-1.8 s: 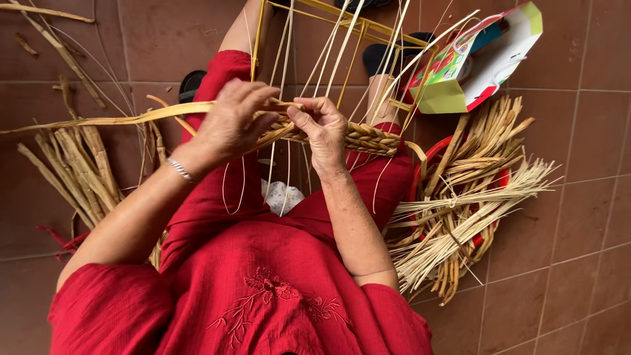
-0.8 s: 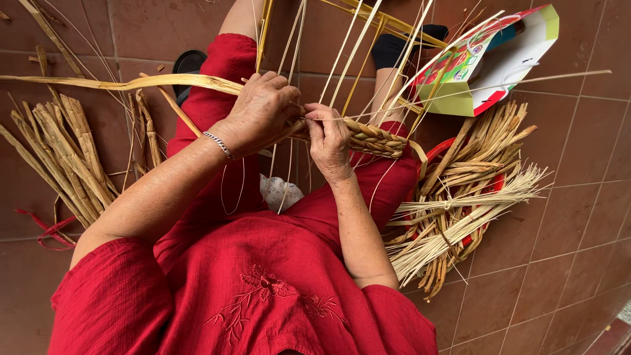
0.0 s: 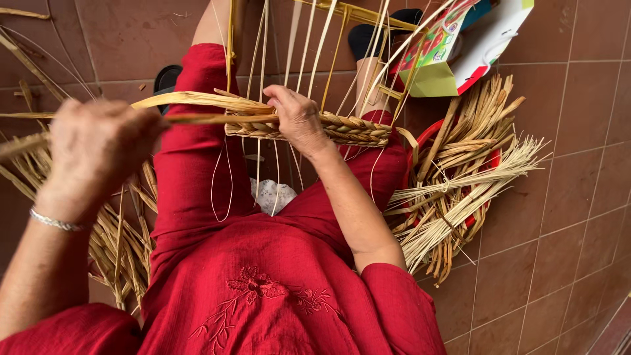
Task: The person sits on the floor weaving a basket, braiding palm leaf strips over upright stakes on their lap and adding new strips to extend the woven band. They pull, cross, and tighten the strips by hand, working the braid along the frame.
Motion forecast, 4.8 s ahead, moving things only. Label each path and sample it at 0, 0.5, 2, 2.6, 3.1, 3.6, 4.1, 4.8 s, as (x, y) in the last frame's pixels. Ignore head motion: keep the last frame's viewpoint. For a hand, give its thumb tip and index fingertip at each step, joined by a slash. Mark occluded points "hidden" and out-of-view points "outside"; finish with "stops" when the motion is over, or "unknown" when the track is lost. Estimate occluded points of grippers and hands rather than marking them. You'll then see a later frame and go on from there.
yellow basket frame with woven band and stakes: (315, 123) (331, 119) (316, 119) (326, 118) stops
long flat palm leaf strip: (173, 98) (133, 106) (114, 101) (147, 51) (181, 61) (104, 68) (188, 92) (125, 93)
short palm leaf strip: (187, 118) (247, 44) (162, 95) (144, 102) (136, 98) (205, 159) (195, 166) (202, 161)
left hand: (163, 130)/(145, 134) (259, 101)/(258, 90) (222, 131)/(213, 114) (250, 104)/(253, 83) (210, 71)/(234, 91) (222, 91)/(187, 18) (189, 71)/(163, 17) (202, 91)/(190, 79)
right hand: (272, 95)/(267, 89) (282, 100)/(274, 95) (259, 88)/(254, 79) (275, 98)/(271, 89) (267, 91)/(270, 87) (259, 102)/(259, 99) (261, 90)/(259, 85) (258, 87)/(274, 57)

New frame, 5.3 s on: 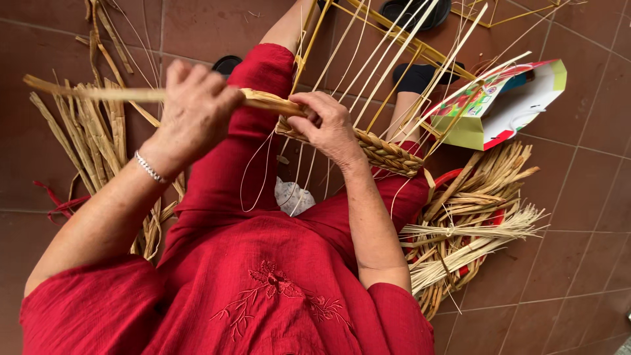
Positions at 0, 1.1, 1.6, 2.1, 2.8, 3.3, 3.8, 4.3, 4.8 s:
yellow basket frame with woven band and stakes: (357, 141) (352, 141) (353, 143) (335, 138) (348, 137) (341, 134) (333, 133) (340, 131) (344, 135)
long flat palm leaf strip: (251, 99) (276, 109) (249, 110) (213, 115) (213, 115) (223, 50) (223, 46) (241, 13) (218, 58)
short palm leaf strip: (138, 95) (301, 34) (306, 71) (241, 80) (321, 160) (316, 108) (313, 107) (310, 102) (318, 115)
left hand: (235, 97)/(237, 98) (294, 107)/(290, 84) (268, 67)/(270, 51) (216, 36)/(218, 41) (292, 160)/(310, 136) (290, 100)/(289, 85) (279, 92)/(282, 87) (285, 91)/(280, 80) (304, 83)/(310, 95)
right hand: (296, 114)/(296, 101) (301, 92)/(306, 81) (300, 105)/(302, 95) (387, 161)/(385, 155) (309, 112)/(301, 114) (326, 117)/(331, 119) (329, 111)/(332, 115) (322, 107)/(326, 96) (311, 74)/(322, 57)

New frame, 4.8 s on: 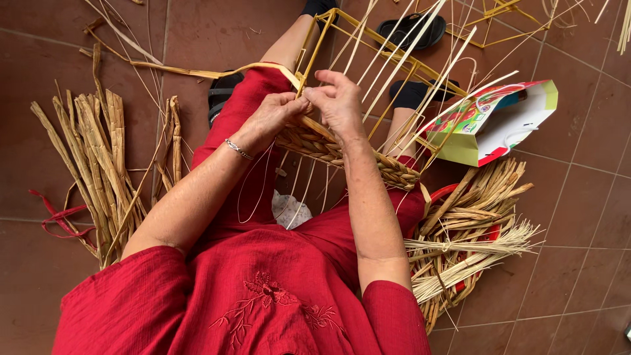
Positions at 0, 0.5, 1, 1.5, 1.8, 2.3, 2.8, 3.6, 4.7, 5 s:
yellow basket frame with woven band and stakes: (340, 148) (347, 146) (346, 142) (343, 151) (349, 159) (345, 163) (351, 158) (347, 155) (340, 149) (338, 153)
long flat palm leaf strip: (222, 73) (243, 61) (365, 108) (401, 182) (365, 152) (361, 160) (371, 159) (375, 162) (351, 147) (349, 147)
short palm leaf strip: (315, 128) (323, 163) (334, 156) (325, 162) (320, 173) (292, 184) (240, 89) (305, 125) (324, 147) (346, 154)
left hand: (303, 98)/(309, 109) (299, 98)/(298, 100) (301, 93)/(299, 99) (272, 97)/(274, 94) (279, 134)/(297, 118) (272, 134)/(281, 125) (284, 114)/(286, 107) (293, 117)/(295, 111) (302, 101)/(306, 101) (298, 115)/(313, 104)
right hand: (310, 90)/(321, 74) (315, 109)/(316, 105) (424, 189)/(424, 185) (476, 220)/(452, 213) (407, 204)/(403, 204) (333, 190)/(323, 173) (307, 97)/(319, 75) (314, 117)/(331, 116) (341, 164)/(350, 162) (374, 175)/(384, 174)

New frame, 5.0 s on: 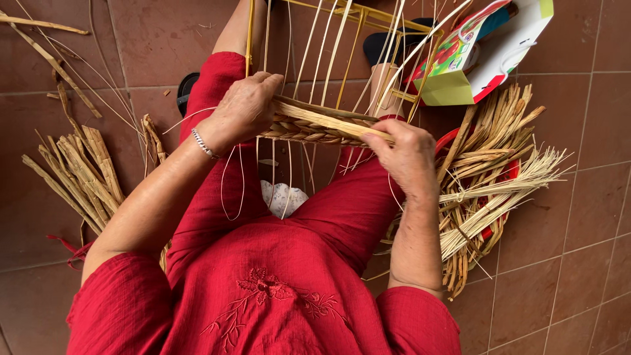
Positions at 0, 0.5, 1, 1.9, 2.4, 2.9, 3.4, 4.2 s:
long flat palm leaf strip: (330, 113) (331, 114) (331, 114) (331, 114) (331, 114) (331, 114) (293, 120) (288, 40)
short palm leaf strip: (330, 122) (348, 73) (361, 24) (372, 81) (376, 84) (360, 105) (358, 126) (369, 122)
left hand: (269, 95)/(281, 79) (274, 107)/(284, 76) (290, 82)/(287, 76) (294, 112)/(304, 99) (272, 110)/(272, 93) (262, 116)/(256, 108) (269, 86)/(264, 67) (278, 89)/(277, 82)
right hand: (363, 136)/(373, 132) (396, 63)/(403, 64) (380, 51)/(392, 52) (325, 109)/(314, 101) (286, 96)/(295, 94) (277, 101)/(301, 102) (303, 118)/(317, 120) (309, 86)/(314, 72)

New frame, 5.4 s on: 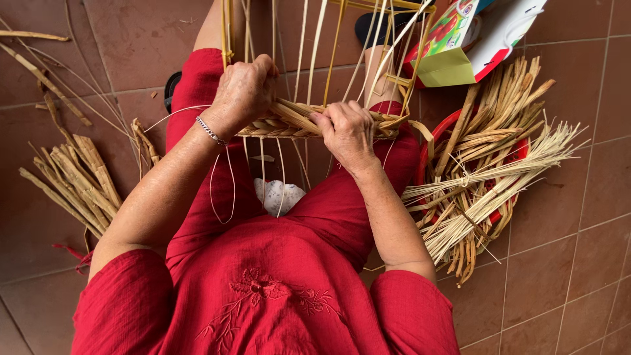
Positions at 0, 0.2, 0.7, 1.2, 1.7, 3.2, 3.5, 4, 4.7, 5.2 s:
yellow basket frame with woven band and stakes: (311, 118) (308, 125) (261, 125) (229, 121) (204, 127) (304, 118) (302, 118) (303, 117) (312, 123) (305, 124)
long flat palm leaf strip: (301, 108) (339, 119) (282, 124) (254, 124) (217, 123) (337, 140) (347, 142) (311, 124) (360, 147) (362, 148)
short palm leaf strip: (296, 118) (321, 133) (292, 151) (269, 155) (247, 162) (359, 152) (357, 151) (294, 119) (378, 168) (380, 171)
tan palm leaf strip: hidden hidden hidden hidden (392, 214) (372, 185) (374, 164) (384, 165) stops
bundle of thin pale reeds: (498, 189) (498, 189) (478, 218) (456, 244) (463, 245) (501, 184) stops
left hand: (271, 73)/(269, 75) (264, 79)/(266, 76) (204, 94)/(205, 89) (162, 92)/(165, 87) (136, 99)/(137, 105) (327, 133)/(338, 131) (304, 128)/(309, 131) (282, 139)/(283, 136) (258, 121)/(258, 118) (264, 96)/(261, 90)
right hand: (316, 115)/(331, 122) (361, 131)/(375, 141) (442, 197)/(442, 198) (391, 210)/(396, 215) (396, 231)/(402, 231) (408, 225)/(407, 225) (413, 178)/(421, 166) (326, 131)/(329, 131) (281, 107)/(289, 107) (286, 106)/(289, 101)

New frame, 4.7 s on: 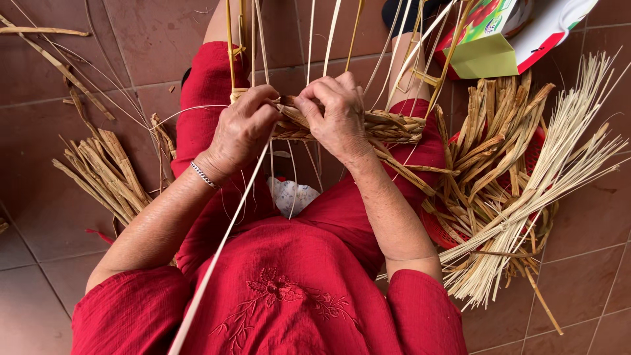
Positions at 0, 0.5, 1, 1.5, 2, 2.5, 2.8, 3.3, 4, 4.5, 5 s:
long flat palm leaf strip: (380, 148) (383, 148) (330, 121) (381, 33) (381, 28) (395, 76) (408, 86) (361, 105) (381, 108) (350, 98) (407, 114)
short palm leaf strip: (399, 170) (402, 172) (351, 110) (338, 105) (326, 109) (420, 164) (332, 119) (354, 132) (344, 121) (355, 51) (310, 18)
tan palm leaf strip: (409, 166) (412, 165) (421, 164) (433, 161) (422, 161) (431, 163) (427, 166) (380, 155) (359, 127) (378, 69) (380, 11)
left hand: (274, 116)/(273, 113) (281, 88)/(277, 82) (288, 97)/(299, 85) (301, 88)/(295, 78) (292, 76)/(283, 62) (312, 101)/(310, 84) (306, 98)/(303, 89) (303, 80)/(300, 43) (307, 82)/(315, 69) (319, 90)/(317, 85) (309, 75)/(301, 66)
right hand: (298, 101)/(306, 101) (305, 98)/(307, 93) (341, 135)/(350, 128) (350, 74)/(355, 67) (354, 63)/(342, 61) (313, 97)/(314, 68) (326, 89)/(349, 86) (385, 111)/(402, 122) (366, 139)/(368, 123) (374, 84)/(374, 82) (357, 54)/(351, 48)

